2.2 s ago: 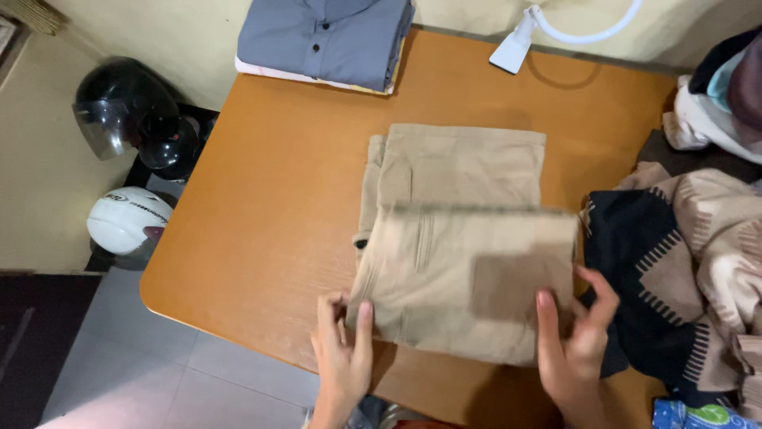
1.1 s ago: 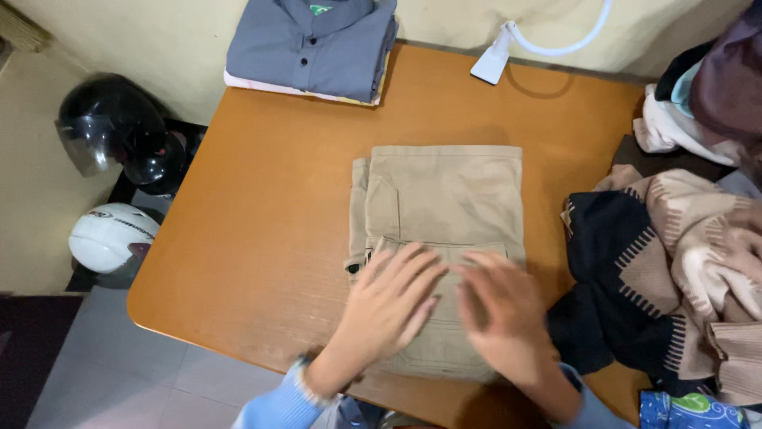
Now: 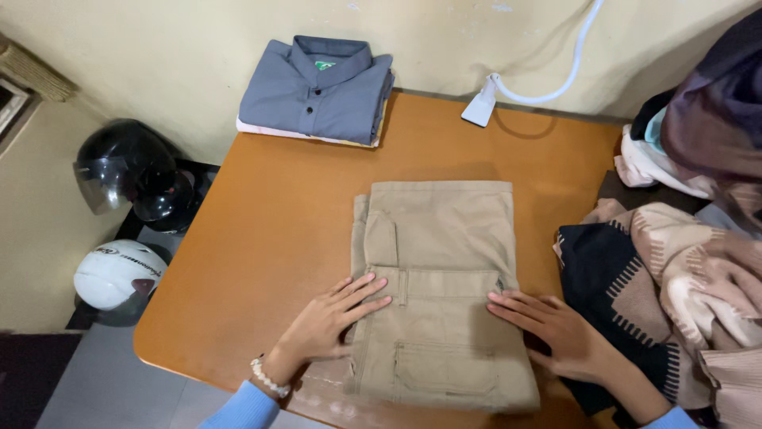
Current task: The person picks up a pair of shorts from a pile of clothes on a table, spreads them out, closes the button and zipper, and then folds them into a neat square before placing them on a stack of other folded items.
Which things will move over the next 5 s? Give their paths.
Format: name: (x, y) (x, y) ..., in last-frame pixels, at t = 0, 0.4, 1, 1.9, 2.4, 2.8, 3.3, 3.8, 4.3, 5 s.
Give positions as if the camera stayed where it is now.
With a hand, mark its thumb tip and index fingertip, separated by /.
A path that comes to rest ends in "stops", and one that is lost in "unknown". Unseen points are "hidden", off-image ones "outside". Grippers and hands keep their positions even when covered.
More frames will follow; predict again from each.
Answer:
khaki cargo shorts: (442, 292) (442, 261) (446, 239) (445, 236) (461, 223) stops
left hand: (352, 348)/(389, 298) (373, 271)/(358, 296) (384, 220)/(355, 222) (385, 222)/(387, 209) (415, 282)/(412, 254) (410, 257)/(403, 257) (410, 246)/(404, 250) (427, 261)/(424, 242) (427, 248)/(425, 242) (433, 250)/(430, 246)
right hand: (525, 347)/(490, 305) (515, 281)/(516, 290) (514, 237)/(520, 251) (446, 242)/(450, 208) (468, 248)/(466, 239) (439, 258)/(429, 247) (441, 240)/(433, 238) (440, 263)/(436, 251) (443, 244)/(439, 245) (448, 262)/(439, 249)

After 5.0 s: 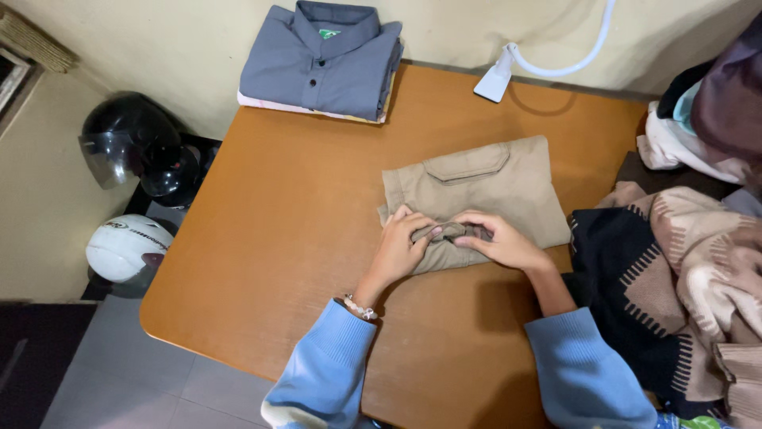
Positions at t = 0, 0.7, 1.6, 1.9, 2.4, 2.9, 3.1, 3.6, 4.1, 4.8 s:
left hand: (439, 233)/(437, 228) (446, 247)/(435, 234) (439, 249)/(438, 244) (439, 246)/(435, 253) (441, 253)/(435, 255) (429, 261)/(435, 253) (428, 261)/(435, 249) (435, 251)/(432, 252) (435, 263)/(438, 242) (399, 303)/(405, 292)
right hand: (455, 245)/(447, 231) (454, 242)/(448, 231) (455, 239)/(441, 231) (458, 242)/(441, 230) (462, 239)/(443, 229) (459, 243)/(435, 236) (454, 242)/(433, 235) (457, 239)/(438, 232) (463, 252)/(455, 244) (412, 271)/(405, 249)

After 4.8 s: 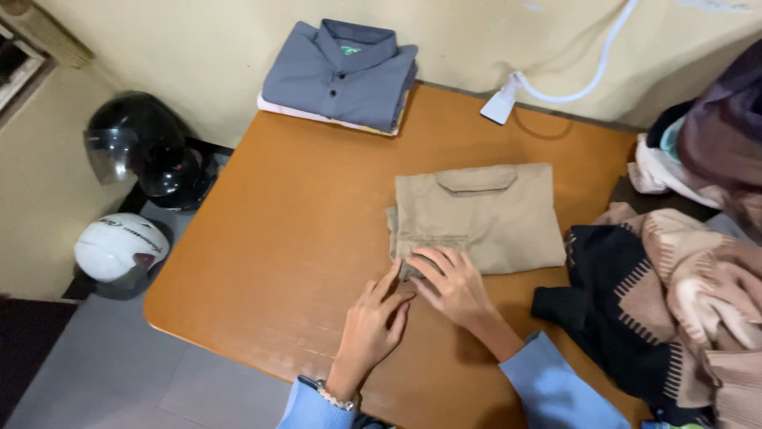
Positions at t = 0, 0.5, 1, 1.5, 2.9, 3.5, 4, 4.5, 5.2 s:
khaki cargo shorts: (476, 220) (484, 222) (491, 223) (485, 224) (478, 223) (452, 235) (459, 241) (446, 252) (390, 136)
left hand: (404, 307)/(409, 297) (425, 247)/(447, 235) (447, 247)/(460, 242) (412, 255)/(424, 249) (486, 249)/(461, 207) (420, 219)/(417, 198) (402, 197)/(391, 184) (395, 205)/(377, 180) (311, 108)/(286, 100)
right hand: (416, 278)/(412, 256) (463, 266)/(462, 263) (462, 275)/(456, 256) (433, 305)/(422, 285) (495, 225)/(500, 188) (466, 295)/(481, 248) (512, 236)/(534, 213) (498, 238)/(527, 221) (450, 156)/(462, 145)

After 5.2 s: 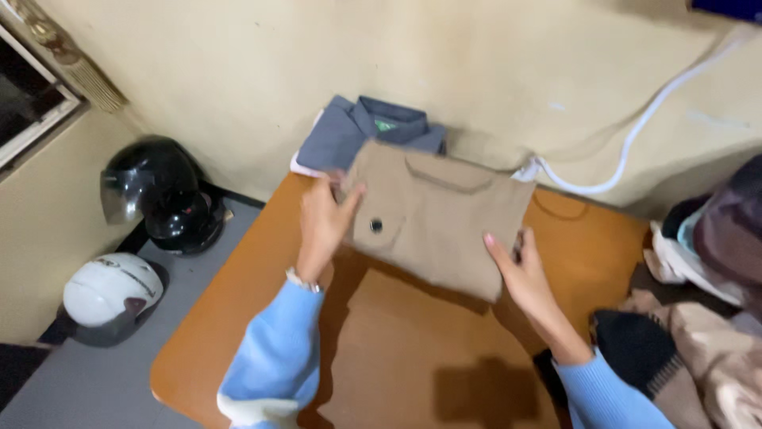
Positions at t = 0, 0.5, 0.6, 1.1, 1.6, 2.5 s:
khaki cargo shorts: (433, 218) (384, 140) (383, 140) (372, 135) stops
left hand: (364, 187)/(339, 176) (341, 194)/(329, 173) (336, 209)/(318, 189) (357, 220)/(326, 205) (353, 220)/(322, 205) (526, 297)/(509, 267)
right hand: (490, 243)/(498, 230) (428, 154)/(448, 151) (431, 153)/(451, 149) (369, 142)/(380, 112) (507, 343)/(502, 328) (576, 359)/(579, 349)

